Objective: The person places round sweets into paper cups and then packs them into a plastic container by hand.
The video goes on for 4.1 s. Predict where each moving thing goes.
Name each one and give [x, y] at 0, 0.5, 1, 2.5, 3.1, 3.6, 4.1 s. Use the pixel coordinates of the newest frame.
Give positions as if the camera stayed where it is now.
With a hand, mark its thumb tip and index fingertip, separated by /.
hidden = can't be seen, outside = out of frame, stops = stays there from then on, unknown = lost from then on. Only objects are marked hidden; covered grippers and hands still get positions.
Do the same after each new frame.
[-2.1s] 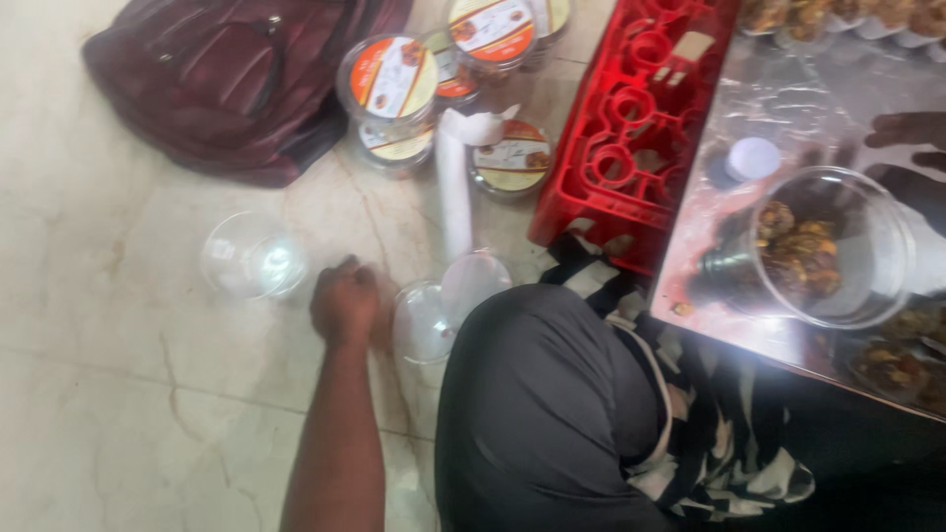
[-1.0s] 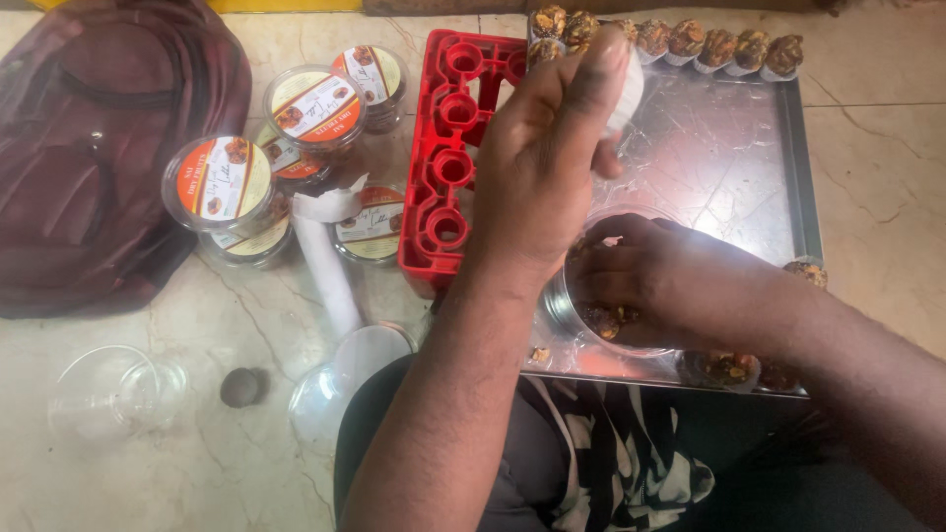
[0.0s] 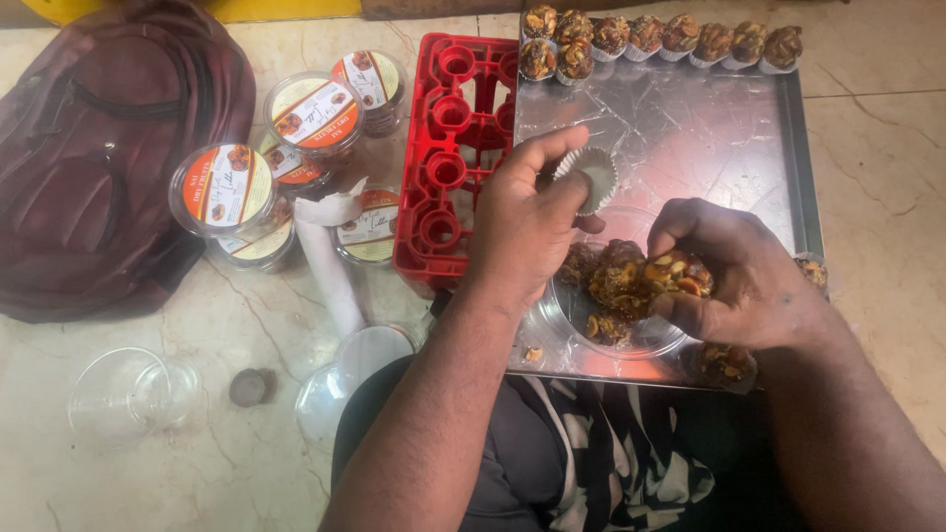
round nut sweet: [676, 276] [683, 271] [776, 236] [719, 208] [699, 157] [621, 61] [609, 54]
pleated paper cup: [590, 180] [606, 182] [620, 186] [696, 220] [694, 170] [617, 74] [608, 65]
left hand: [586, 177]/[585, 133] [597, 163]/[601, 148] [622, 182]/[594, 143] [628, 186]/[652, 185] [654, 184]/[635, 152] [565, 129]/[545, 114] [576, 136]/[555, 118]
right hand: [666, 309]/[660, 257] [671, 282]/[656, 258] [799, 192]/[779, 218] [678, 243]/[719, 185] [689, 193]/[700, 137] [626, 92]/[646, 46] [620, 81]/[638, 41]

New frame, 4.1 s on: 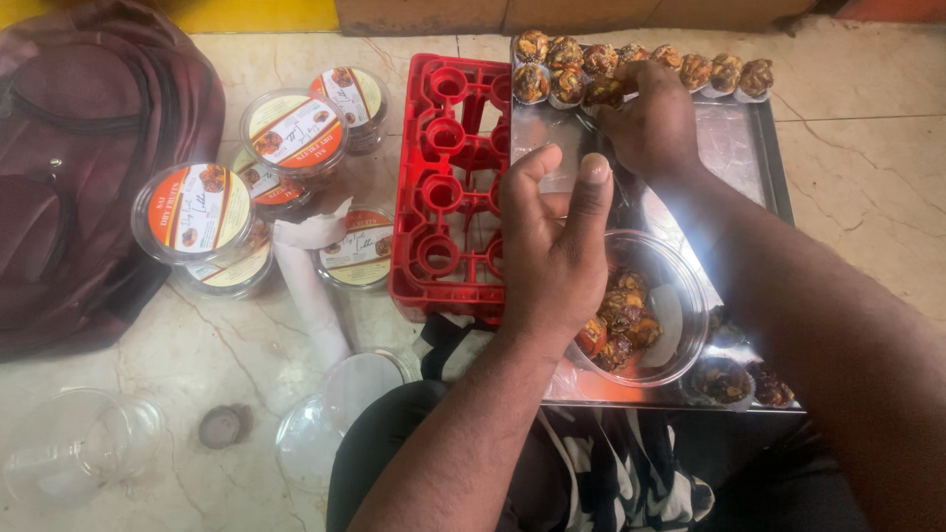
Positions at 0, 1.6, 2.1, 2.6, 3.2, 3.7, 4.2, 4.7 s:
round nut sweet: hidden hidden hidden hidden [750, 314] [771, 281] [788, 254] [811, 285]
pleated paper cup: hidden hidden [266, 371] [377, 224] [584, 191] [650, 239] [614, 241] [613, 235]
left hand: [591, 175]/[556, 153] [248, 429]/[224, 421] [276, 378]/[256, 386] [409, 237]/[381, 230] [558, 171]/[587, 200] [637, 222]/[652, 227] [628, 237]/[616, 202] [624, 240]/[607, 200]

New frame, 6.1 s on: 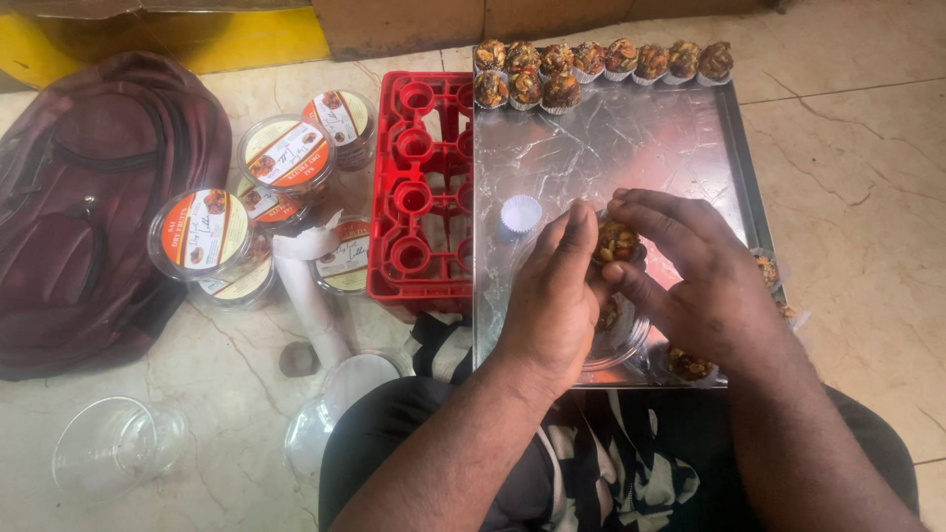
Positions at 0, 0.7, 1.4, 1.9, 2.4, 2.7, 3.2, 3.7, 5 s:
round nut sweet: [615, 242] [625, 107] [603, 81] [598, 93] stops
pleated paper cup: [612, 257] [623, 118] [600, 95] [596, 110] stops
left hand: [567, 210]/[621, 213] [567, 204]/[576, 182] [535, 196]/[572, 188] [201, 243]/[215, 243] [303, 379]/[297, 377] [328, 360]/[318, 362] [296, 348]/[284, 346] [319, 432]/[282, 434] [560, 237]/[569, 210]
right hand: [608, 278]/[617, 209] [615, 129]/[639, 93] [606, 95]/[620, 87] [631, 157]/[637, 138] unknown

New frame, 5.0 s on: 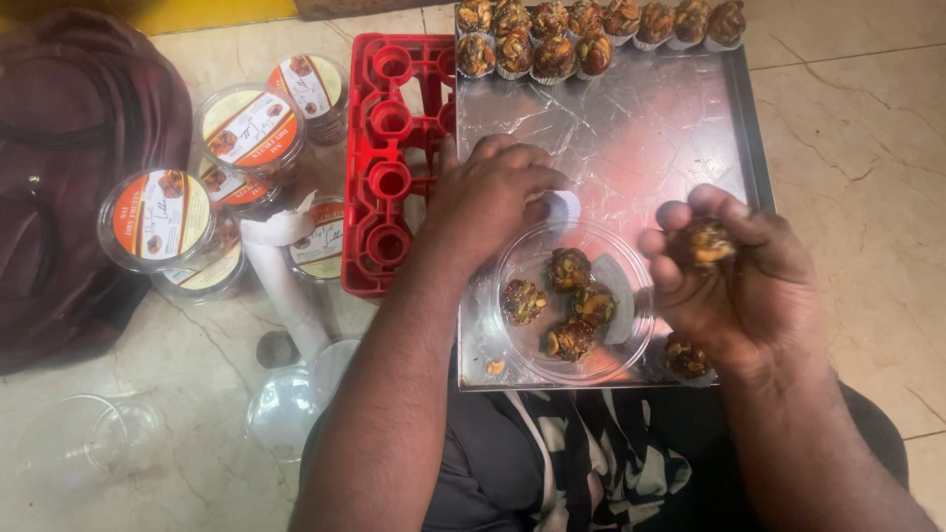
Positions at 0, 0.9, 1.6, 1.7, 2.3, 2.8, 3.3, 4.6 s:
round nut sweet: [707, 244] [735, 291] [663, 247] [671, 257] [706, 278] [720, 262] [709, 241] [723, 262]
left hand: [551, 218]/[562, 188] [497, 212]/[504, 207] [490, 221]/[496, 222] [492, 222]/[495, 226] [498, 228]/[511, 229] [513, 232]/[501, 224] [500, 189]/[480, 191] [515, 179]/[492, 184]
right hand: [726, 204]/[699, 205] [767, 230]/[735, 282] [705, 230]/[632, 239] [721, 236]/[652, 248] [732, 235]/[716, 259] [745, 213]/[728, 242] [735, 212]/[702, 201] [771, 217]/[734, 243]

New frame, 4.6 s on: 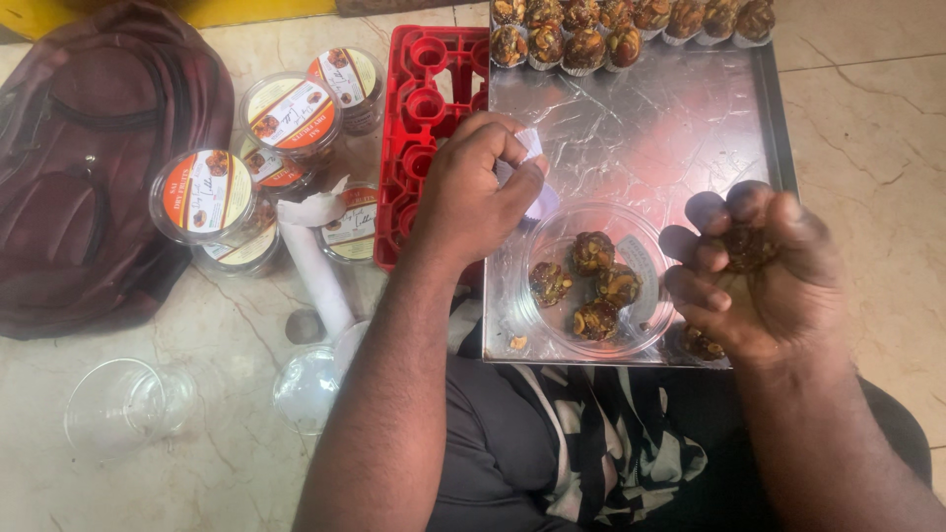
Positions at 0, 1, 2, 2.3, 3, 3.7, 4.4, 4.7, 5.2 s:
round nut sweet: [746, 245] [748, 236] [680, 222] [667, 236] [659, 244] [680, 72] [662, 38] stops
white paper cup: [525, 154] [522, 145] [655, 241] [657, 251] [652, 236] [666, 77] [656, 55] stops
left hand: [544, 165]/[521, 170] [525, 141]/[516, 115] [628, 216]/[637, 195] [613, 210]/[640, 194] [604, 208]/[653, 197] [572, 202]/[540, 123] [510, 165]/[504, 102] [444, 137]/[452, 99] [506, 210]/[522, 208]
right hand: [795, 203]/[758, 226] [781, 210]/[761, 194] [666, 254]/[702, 200] [648, 276]/[664, 208] [655, 286]/[672, 212] [661, 85]/[700, 57] [667, 67]/[690, 37] [663, 63]/[687, 36] [684, 69]/[720, 21]

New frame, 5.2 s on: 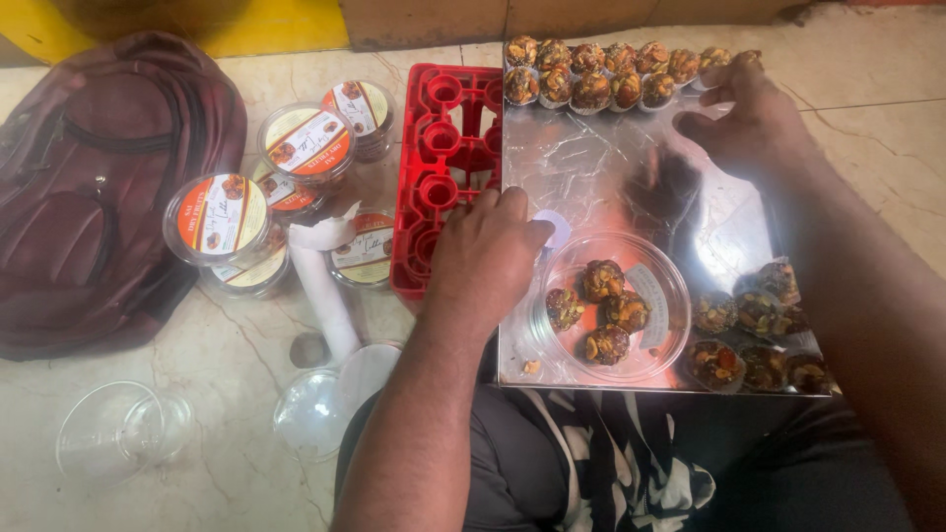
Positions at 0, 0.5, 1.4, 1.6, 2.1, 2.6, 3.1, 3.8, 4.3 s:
round nut sweet: [563, 309] [563, 309] [812, 287] [781, 276] [769, 243] [814, 246] [874, 262] [822, 235] [838, 219]
white paper cup: hidden [540, 222] [520, 204] [550, 201] [675, 167] [624, 203] [671, 203] [645, 236] [665, 233]
left hand: [525, 241]/[539, 240] [542, 244]/[530, 242] [549, 210]/[527, 204] [583, 206]/[569, 193] [669, 165]/[658, 145] [638, 198]/[625, 158] [644, 196]/[645, 169] [670, 199]/[646, 193] [647, 187]/[654, 185]
right hand: [684, 119]/[714, 80] [595, 334]/[585, 285] [879, 221]/[843, 246] [818, 213]/[788, 228] [790, 220]/[777, 214] [841, 192]/[815, 218] [930, 200]/[900, 248] [870, 200]/[834, 205] [823, 229]/[852, 201]

